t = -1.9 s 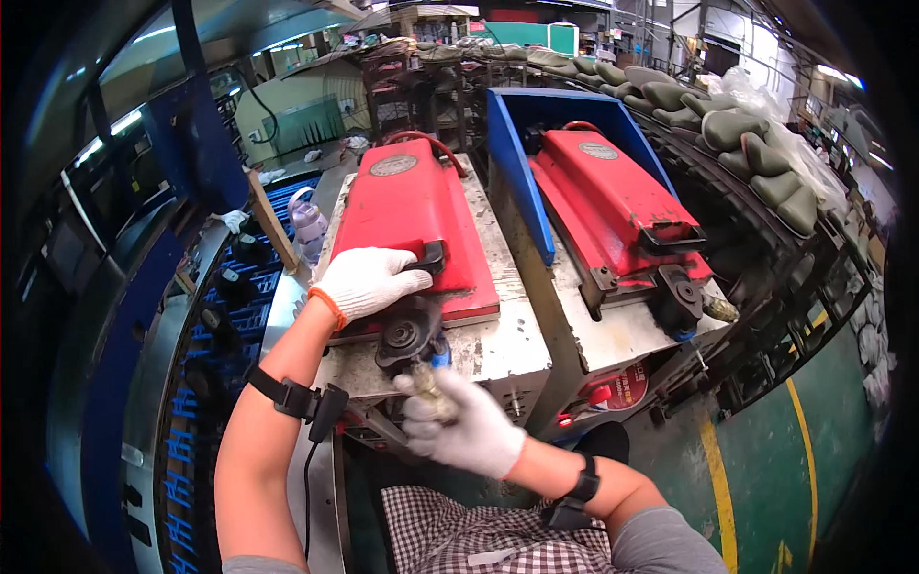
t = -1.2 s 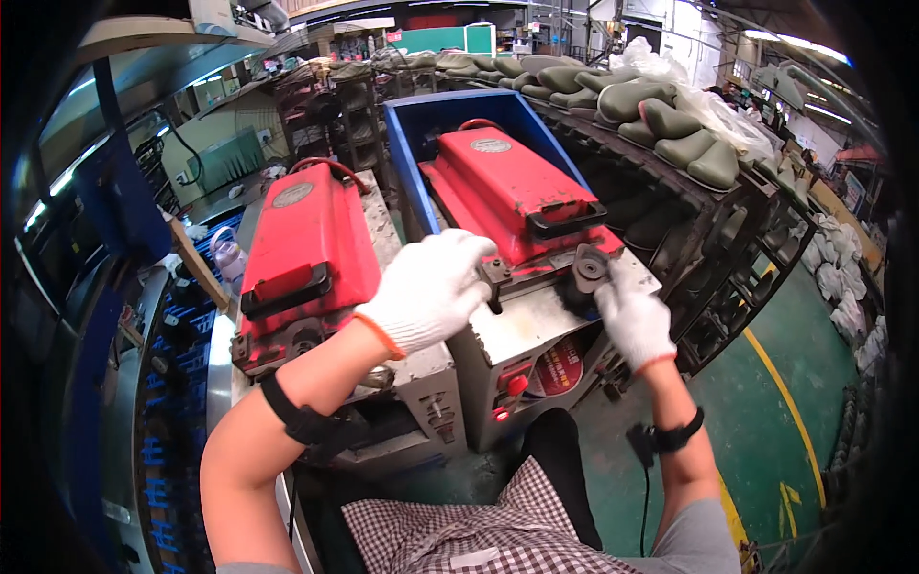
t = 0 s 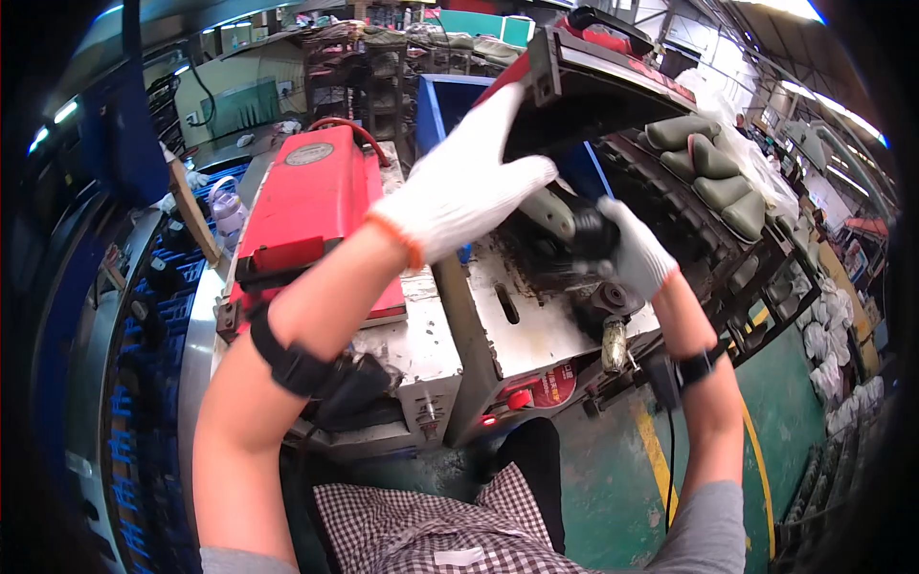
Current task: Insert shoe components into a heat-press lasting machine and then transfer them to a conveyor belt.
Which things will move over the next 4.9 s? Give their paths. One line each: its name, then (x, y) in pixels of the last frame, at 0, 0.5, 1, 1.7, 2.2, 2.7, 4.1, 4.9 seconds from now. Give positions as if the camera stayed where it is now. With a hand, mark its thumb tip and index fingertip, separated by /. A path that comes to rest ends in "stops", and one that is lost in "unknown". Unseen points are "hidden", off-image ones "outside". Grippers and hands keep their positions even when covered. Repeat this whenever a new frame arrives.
black shoe on green last: (567, 222) (121, 446) (145, 428) (108, 436) stops
left hand: (543, 167)/(507, 93) (203, 411)/(214, 357) (142, 412)/(137, 411) (209, 317)/(204, 277) (346, 286)/(330, 282) (346, 282)/(324, 265) stops
right hand: (601, 197)/(578, 216) (316, 403)/(315, 317) (344, 345)/(310, 288) (334, 333)/(325, 289) (340, 361)/(338, 311) (340, 362)/(337, 316) unknown

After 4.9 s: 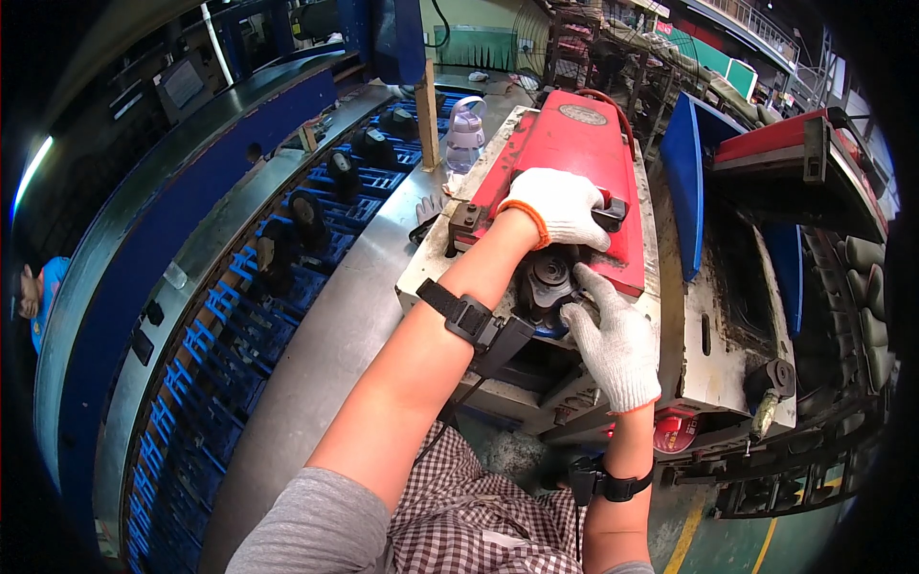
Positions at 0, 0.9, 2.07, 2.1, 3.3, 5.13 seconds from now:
left hand: (603, 246)/(587, 217) (603, 246)/(590, 216) (603, 245)/(590, 214) (602, 245)/(589, 215) (603, 245)/(590, 214) (182, 417)/(177, 406)
right hand: (569, 310)/(583, 267) (573, 309)/(585, 266) (570, 309)/(583, 270) (569, 309)/(582, 271) (569, 309)/(583, 272) (601, 312)/(603, 276)

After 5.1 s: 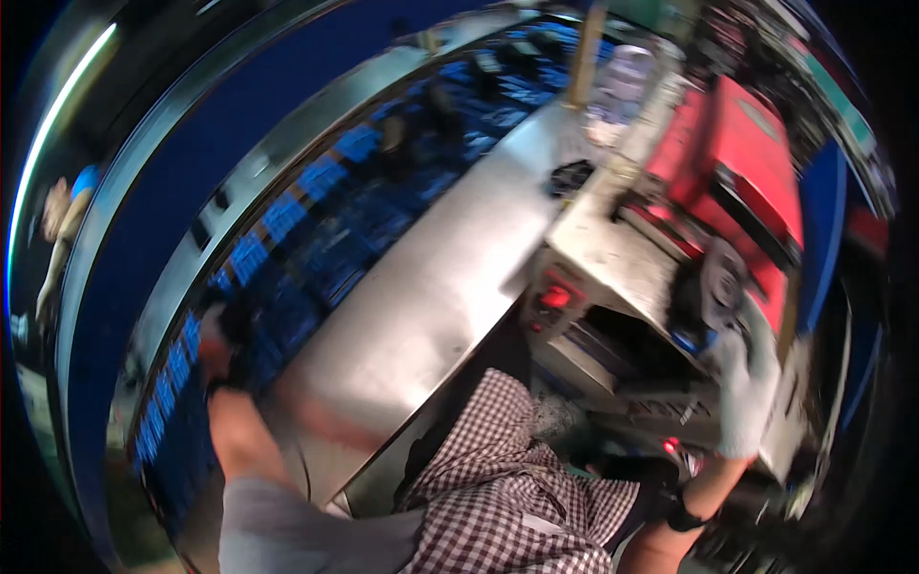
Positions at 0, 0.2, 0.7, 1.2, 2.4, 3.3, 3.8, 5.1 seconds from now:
red press lid: (869, 244) (869, 244) (869, 244) hidden hidden (839, 340) (841, 323) (841, 323)
metal locking lever with taped handle: (806, 480) (806, 480) (806, 480) (806, 480) (806, 480) (809, 477) (816, 498) (816, 498)
black shoe on green last: (230, 319) (231, 320) (797, 341) (841, 351) (828, 348) hidden hidden hidden
left hand: (233, 316)/(230, 304) (226, 328)/(239, 315) (747, 407)/(756, 290) unknown
right hand: (732, 339)/(742, 302) (714, 324)/(730, 290) (743, 441)/(803, 355) (851, 341)/(859, 331) (821, 345)/(840, 322) (783, 500)/(795, 487) (846, 411)/(851, 405) (850, 401)/(848, 400)

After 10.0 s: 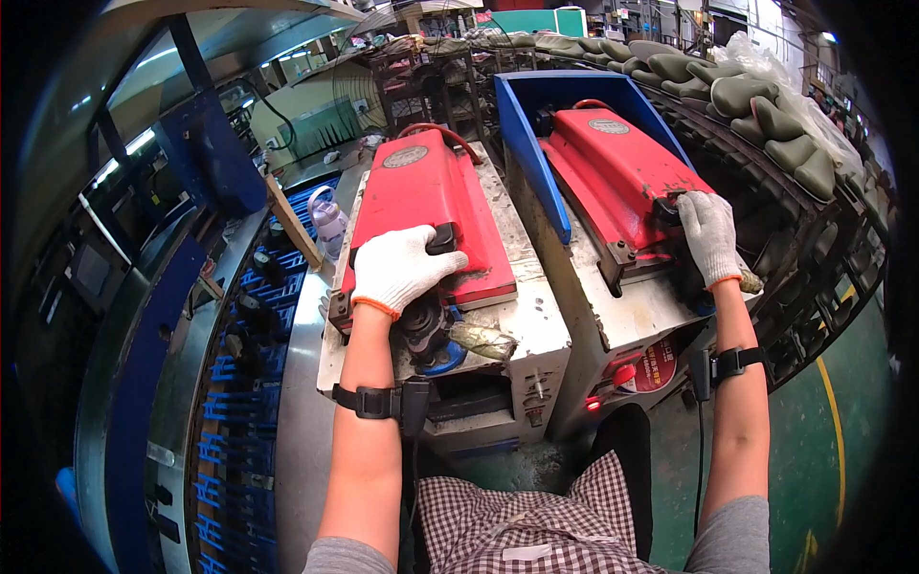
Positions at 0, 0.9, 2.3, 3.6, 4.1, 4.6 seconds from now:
red press lid: (419, 212) (419, 212) (411, 210) (326, 155) stops
black shoe on green last: hidden hidden hidden (290, 340) (230, 388) (229, 388)
left hand: (462, 261)/(430, 253) (462, 261)/(431, 253) (434, 254)/(428, 239) (251, 349)/(272, 322) (238, 386)/(226, 387) (196, 535)/(189, 556)

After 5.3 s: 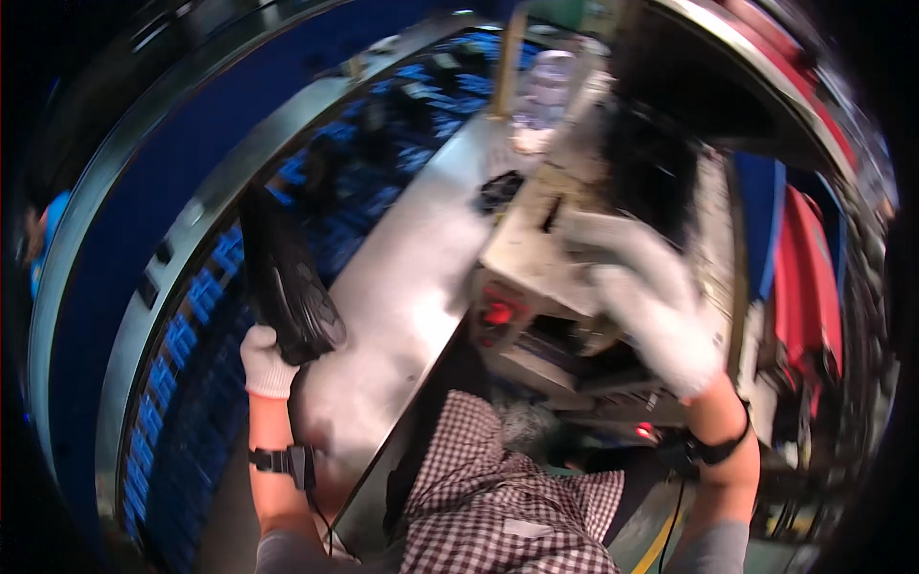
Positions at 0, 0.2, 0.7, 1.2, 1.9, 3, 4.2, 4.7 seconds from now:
red press lid: (754, 72) (754, 72) (754, 72) (757, 92) (702, 170) stops
red press lid: (804, 280) (804, 280) (804, 280) (804, 280) (804, 280) (804, 280) hidden (875, 279)
metal locking lever with taped handle: (600, 330) (600, 330) (600, 330) (600, 330) (650, 317) (733, 360) (733, 360) hidden
metal locking lever with taped handle: (807, 440) (807, 440) (807, 440) (807, 440) (807, 440) (798, 434) (791, 451) (791, 451)
black shoe on green last: hidden hidden hidden hidden hidden hidden (816, 343) (655, 294)
black shoe on green last: (287, 280) (519, 209) (672, 174) (676, 172) hidden hidden hidden hidden
left hand: (270, 336)/(290, 287) (423, 263)/(469, 200) (645, 70)/outside unknown
right hand: (599, 275)/(582, 225) (540, 262)/(559, 186) (682, 163)/(689, 155) (675, 177)/(692, 154) (620, 341)/(571, 296) (798, 442)/(807, 430) (845, 340)/(825, 338) (735, 419)/(716, 318)

